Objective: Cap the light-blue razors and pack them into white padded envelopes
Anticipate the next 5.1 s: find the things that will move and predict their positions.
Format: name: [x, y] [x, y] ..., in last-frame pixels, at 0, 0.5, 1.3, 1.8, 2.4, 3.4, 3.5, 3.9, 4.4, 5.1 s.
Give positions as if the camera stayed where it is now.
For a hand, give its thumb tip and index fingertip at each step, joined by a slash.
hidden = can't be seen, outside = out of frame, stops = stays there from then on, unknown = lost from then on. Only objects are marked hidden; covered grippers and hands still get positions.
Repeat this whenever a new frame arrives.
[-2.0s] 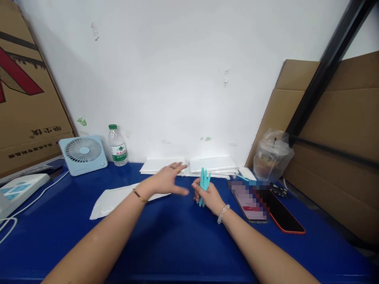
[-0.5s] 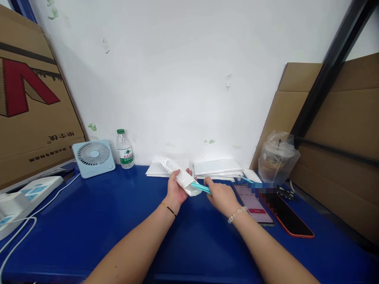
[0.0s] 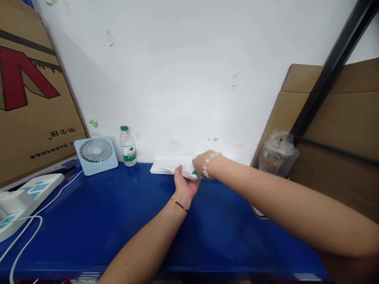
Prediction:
white padded envelope: [182, 172] [177, 166] [178, 167] [169, 155] [212, 165] [215, 172] [215, 170] [192, 167] [194, 159] [159, 155]
bunch of light-blue razors: [196, 173] [180, 164] hidden hidden hidden hidden hidden hidden [219, 186] [209, 176]
left hand: [184, 165]/[190, 160] [172, 161]/[179, 157] [172, 159]/[181, 154] [163, 154]/[171, 152] [164, 162]/[166, 163] [186, 171]/[192, 179] [185, 171]/[196, 178] [179, 154]/[184, 151] [199, 148]/[195, 144] [149, 143]/[151, 142]
right hand: [196, 173]/[196, 170] [180, 155]/[184, 152] [195, 168]/[192, 170] [189, 159]/[189, 161] [222, 167]/[214, 156] [214, 167]/[212, 167] [215, 165]/[211, 164] [211, 173]/[206, 175] [211, 172]/[207, 173] [216, 170]/[216, 183]

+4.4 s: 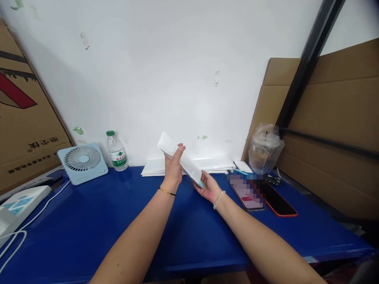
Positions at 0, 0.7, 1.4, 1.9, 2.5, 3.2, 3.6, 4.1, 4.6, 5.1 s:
white padded envelope: [181, 159] [145, 158] [142, 175] [132, 199] stops
bunch of light-blue razors: [201, 185] [197, 176] [186, 196] [193, 204] [200, 205] stops
left hand: [182, 148]/[179, 145] [132, 147]/[135, 147] [154, 172]/[150, 164] [190, 194]/[188, 192] [189, 188]/[187, 190] [190, 190]/[188, 185] [189, 192]/[188, 193] [196, 194]/[193, 193] [187, 184]/[186, 191] [193, 199]/[189, 197]
right hand: [201, 171]/[197, 172] [205, 168]/[207, 181] [193, 180]/[194, 182] [198, 186]/[203, 192] [207, 183]/[208, 185] [207, 186]/[206, 183] [205, 192]/[207, 191] [212, 196]/[213, 193] [211, 188]/[212, 187] [201, 201]/[203, 199]

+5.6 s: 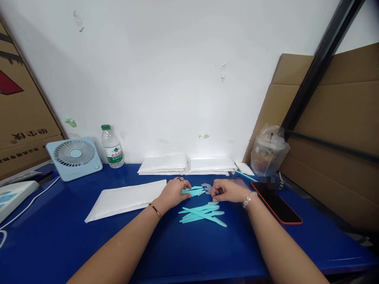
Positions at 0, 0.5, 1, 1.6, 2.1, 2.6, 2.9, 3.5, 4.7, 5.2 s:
light-blue razor: [207, 217] [207, 217] [207, 217] [207, 217] [207, 217] [207, 217] [207, 217] [207, 217] [191, 181] [194, 186]
light-blue razor: hidden hidden [203, 217] [203, 217] [203, 217] [203, 217] [201, 216] [191, 196] [189, 206] [189, 206]
clear razor cap: hidden hidden hidden hidden hidden hidden hidden [219, 219] [211, 176] [204, 183]
left hand: [192, 196]/[190, 190] [192, 196]/[190, 198] [196, 201]/[193, 200] [192, 197]/[191, 194] [196, 207]/[193, 206] [191, 197]/[190, 194] [202, 214]/[197, 209] [192, 199]/[190, 195] [189, 180]/[189, 186] [193, 186]/[193, 190]
right hand: [214, 200]/[214, 197] [211, 193]/[212, 193] [208, 204]/[209, 201] [213, 210]/[214, 206] [210, 202]/[208, 197] [216, 193]/[216, 194] [220, 218]/[218, 213] [213, 199]/[215, 197] [215, 174]/[213, 177] [208, 179]/[207, 184]

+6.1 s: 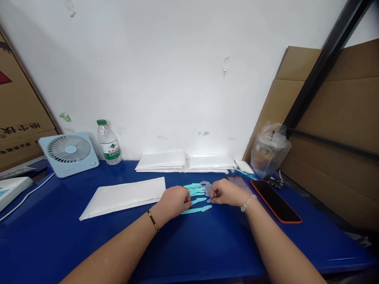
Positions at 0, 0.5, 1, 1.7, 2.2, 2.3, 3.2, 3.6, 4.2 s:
left hand: [190, 203]/[187, 205] [190, 203]/[188, 205] [195, 203]/[191, 203] [187, 197]/[185, 200] [187, 198]/[185, 201] [187, 197]/[185, 201] [189, 201]/[187, 204] [187, 196]/[185, 196] [188, 197]/[184, 197]
right hand: [214, 201]/[213, 201] [213, 198]/[212, 201] [211, 198]/[209, 202] [215, 194]/[214, 197] [214, 195]/[212, 198] [215, 194]/[213, 196] [212, 200]/[210, 203] [209, 191]/[210, 192] [210, 196]/[210, 198]

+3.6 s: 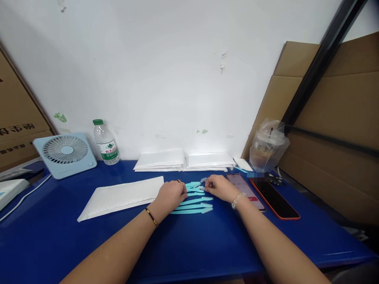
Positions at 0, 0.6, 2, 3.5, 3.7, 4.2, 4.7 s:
left hand: [186, 195]/[184, 195] [187, 196]/[183, 196] [186, 192]/[186, 189] [191, 187]/[187, 187] [191, 187]/[188, 187] [187, 193]/[186, 191] [183, 188]/[181, 194]
right hand: [208, 189]/[209, 190] [209, 194]/[209, 196] [224, 191]/[218, 188] [212, 171]/[215, 175] [207, 175]/[211, 178] [215, 189]/[211, 188] [212, 187]/[209, 185]

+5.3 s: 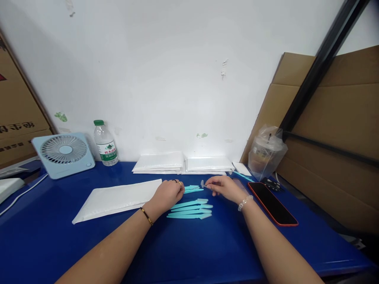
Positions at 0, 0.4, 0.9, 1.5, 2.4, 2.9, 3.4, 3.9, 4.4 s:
left hand: [182, 190]/[179, 196] [182, 190]/[179, 196] [185, 193]/[183, 198] [180, 190]/[180, 192] [182, 184]/[183, 187] [182, 192]/[181, 194] [181, 189]/[180, 191] [183, 189]/[182, 191] [184, 195]/[183, 195]
right hand: [207, 187]/[205, 188] [207, 188]/[205, 184] [204, 195]/[202, 193] [205, 185]/[203, 186] [201, 186]/[197, 186] [214, 185]/[210, 183] [209, 186]/[207, 187] [203, 190]/[199, 191] [219, 192]/[217, 191]

